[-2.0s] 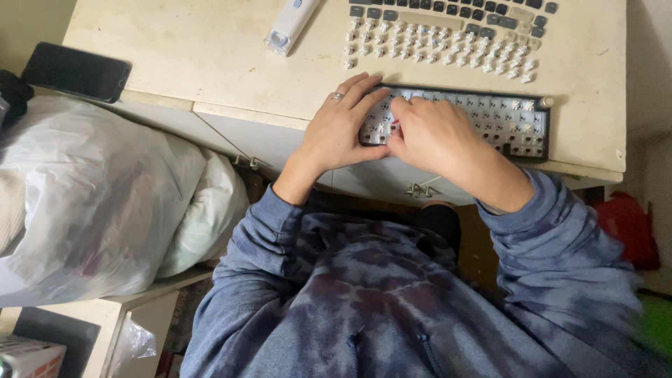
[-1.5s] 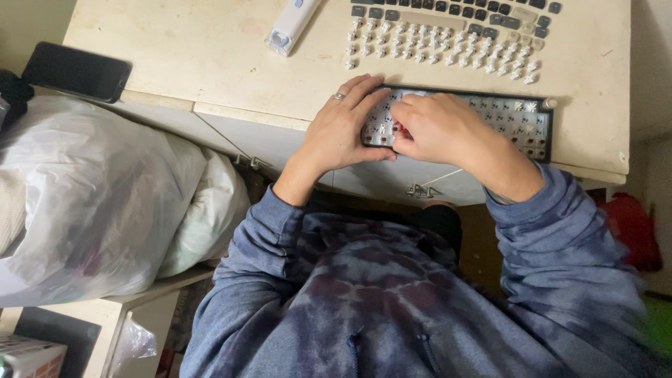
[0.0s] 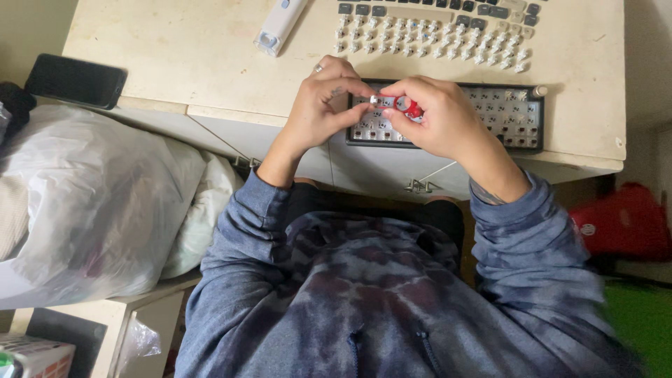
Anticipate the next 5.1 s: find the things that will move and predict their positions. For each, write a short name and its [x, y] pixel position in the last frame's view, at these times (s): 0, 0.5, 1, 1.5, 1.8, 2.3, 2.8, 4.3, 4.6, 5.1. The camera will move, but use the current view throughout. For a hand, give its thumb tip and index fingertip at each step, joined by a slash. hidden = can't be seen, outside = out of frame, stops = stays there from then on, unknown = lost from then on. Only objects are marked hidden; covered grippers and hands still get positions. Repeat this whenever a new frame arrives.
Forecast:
red switch puller: [405, 106] [419, 103] [419, 104] [428, 106] [409, 119] [401, 123] [408, 119] [418, 90] [418, 83] [418, 73]
small white keyboard switch: [375, 101] hidden hidden hidden [351, 57] [351, 57] [351, 57] hidden hidden hidden
left hand: [366, 108]/[366, 94] [351, 63]/[352, 52] [345, 61]/[341, 56] [359, 97]/[353, 62] [384, 150]/[372, 69] [386, 149]/[380, 72] [387, 152]/[379, 77] [380, 101]/[380, 87] [380, 93]/[383, 76] [385, 90]/[387, 73]
right hand: [387, 114]/[387, 94] [398, 105]/[401, 87] [398, 109]/[403, 92] [410, 113]/[415, 95] [402, 128]/[409, 112] [400, 126]/[412, 114] [398, 130]/[412, 111] [400, 102]/[398, 85] [400, 95]/[394, 76] [408, 83]/[396, 70]

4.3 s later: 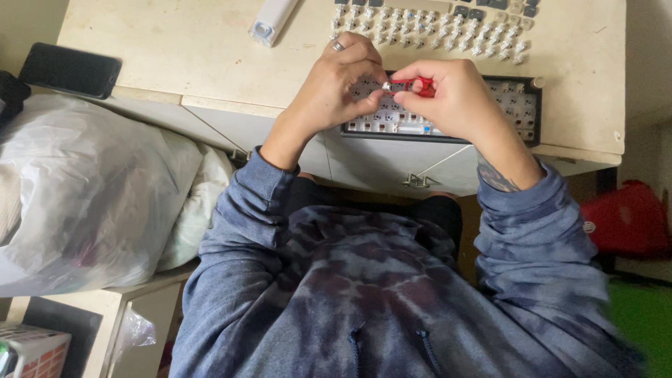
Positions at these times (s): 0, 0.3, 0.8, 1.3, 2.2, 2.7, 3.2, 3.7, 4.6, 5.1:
red switch puller: [416, 86] [416, 79] [416, 69] [419, 69] [421, 66] [421, 69] [420, 70] [412, 73] [399, 76] [406, 78]
small white keyboard switch: [386, 86] [388, 78] [389, 74] [389, 74] [389, 75] [390, 70] [391, 71] [388, 68] hidden hidden
left hand: [378, 97]/[378, 83] [378, 88]/[380, 72] [383, 85]/[384, 68] [380, 84]/[384, 65] [380, 84]/[382, 65] [390, 80]/[386, 71] [388, 79]/[387, 72] [388, 77]/[384, 69] [358, 50]/[350, 49] [360, 46]/[351, 47]
right hand: [398, 98]/[396, 81] [398, 90]/[392, 72] [406, 79]/[395, 66] [398, 70]/[398, 69] [402, 72]/[400, 68] [402, 71]/[398, 68] [399, 70]/[398, 69] [402, 68]/[402, 61] [403, 71]/[401, 66] [402, 73]/[401, 69]

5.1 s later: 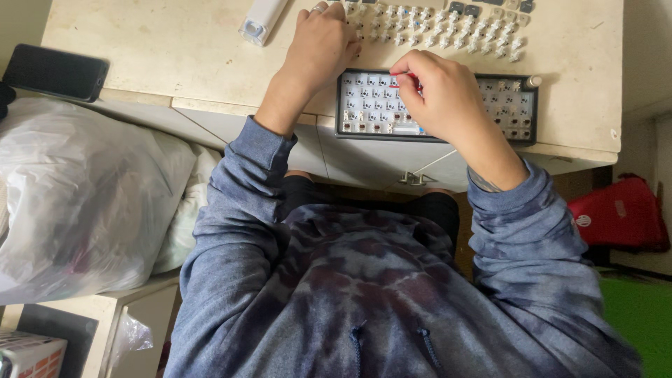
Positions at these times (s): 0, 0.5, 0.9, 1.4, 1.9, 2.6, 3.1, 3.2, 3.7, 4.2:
red switch puller: [404, 81] [414, 78] [415, 79] [420, 78] [425, 95] [431, 110] [425, 115] [416, 117] [407, 119] hidden
left hand: [357, 47]/[348, 48] [335, 32]/[332, 26] [352, 54]/[354, 41] [355, 52]/[355, 37] [390, 133]/[379, 93] [391, 148]/[384, 82] [384, 148]/[384, 68] [391, 148]/[386, 74] [394, 148]/[387, 80] [394, 148]/[387, 80]
right hand: [400, 76]/[399, 72] [405, 75]/[404, 67] [402, 80]/[405, 70] [408, 79]/[411, 68] [415, 99]/[417, 90] [415, 110]/[420, 104] [418, 119]/[419, 112] [409, 122]/[413, 117] [407, 124]/[412, 117] [402, 118]/[409, 111]

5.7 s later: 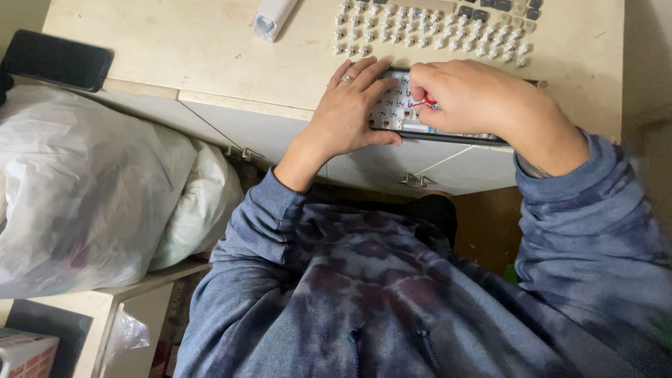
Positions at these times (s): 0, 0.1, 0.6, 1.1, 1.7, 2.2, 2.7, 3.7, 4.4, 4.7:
red switch puller: [426, 102] [423, 110] [414, 119] hidden hidden [414, 102] [429, 80] [420, 69] [435, 62] [436, 63]
small white keyboard switch: hidden hidden hidden hidden hidden hidden [407, 79] [397, 65] hidden hidden
left hand: [399, 148]/[393, 83] [399, 148]/[391, 83] [398, 147]/[392, 83] [397, 147]/[392, 81] [398, 148]/[392, 82] [397, 151]/[391, 86] [393, 98]/[390, 70] [392, 72]/[395, 64] [377, 52]/[375, 46] [376, 46]/[369, 46]
right hand: [422, 109]/[424, 93] [422, 115]/[423, 105] [414, 121]/[420, 114] [408, 116]/[413, 96] [407, 128]/[411, 103] [415, 112]/[413, 98] [419, 89]/[421, 69] [410, 80]/[409, 54] [425, 72]/[422, 44] [425, 74]/[424, 46]

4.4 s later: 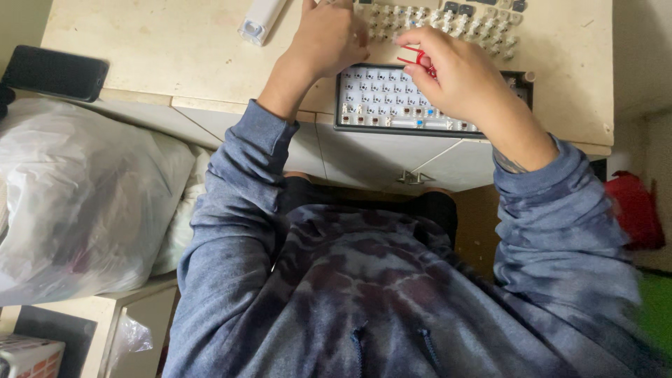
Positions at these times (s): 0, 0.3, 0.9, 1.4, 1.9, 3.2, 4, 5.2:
red switch puller: [418, 58] [419, 59] [421, 61] [423, 63] [433, 70] [431, 107] [416, 109] [418, 110]
left hand: [363, 50]/[361, 44] [363, 44]/[356, 44] [366, 40]/[354, 40] [364, 51]/[370, 39] [369, 48]/[368, 40] [379, 141]/[386, 56] [385, 142]/[392, 60] [397, 150]/[401, 67]
right hand: [410, 68]/[405, 40] [409, 70]/[406, 42] [409, 72]/[406, 44] [410, 76]/[408, 47] [415, 81]/[420, 54] [420, 118]/[419, 102] [416, 116]/[419, 100] [419, 121]/[428, 111]

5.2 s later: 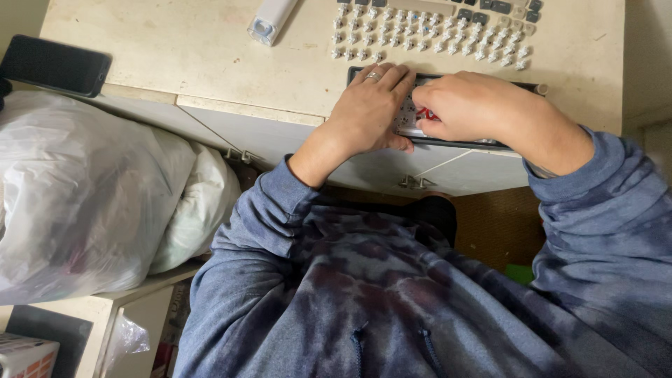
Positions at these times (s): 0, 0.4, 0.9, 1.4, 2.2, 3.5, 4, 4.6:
red switch puller: [426, 113] [420, 118] [435, 110] [448, 84] [437, 75] [428, 68] [433, 79] [425, 94]
small white keyboard switch: hidden hidden [422, 108] [423, 83] [416, 75] [381, 81] [381, 81] [407, 107]
left hand: [404, 153]/[410, 70] [405, 154]/[409, 71] [404, 153]/[406, 70] [405, 105]/[407, 68] [407, 81]/[413, 65] [374, 57]/[374, 51] [383, 96]/[389, 91] [389, 90]/[383, 85]
right hand: [427, 124]/[436, 115] [421, 131]/[431, 113] [430, 116]/[440, 101] [431, 95]/[436, 76] [424, 91]/[439, 73] [412, 78]/[419, 65] [417, 86]/[423, 70] [408, 106]/[413, 93]

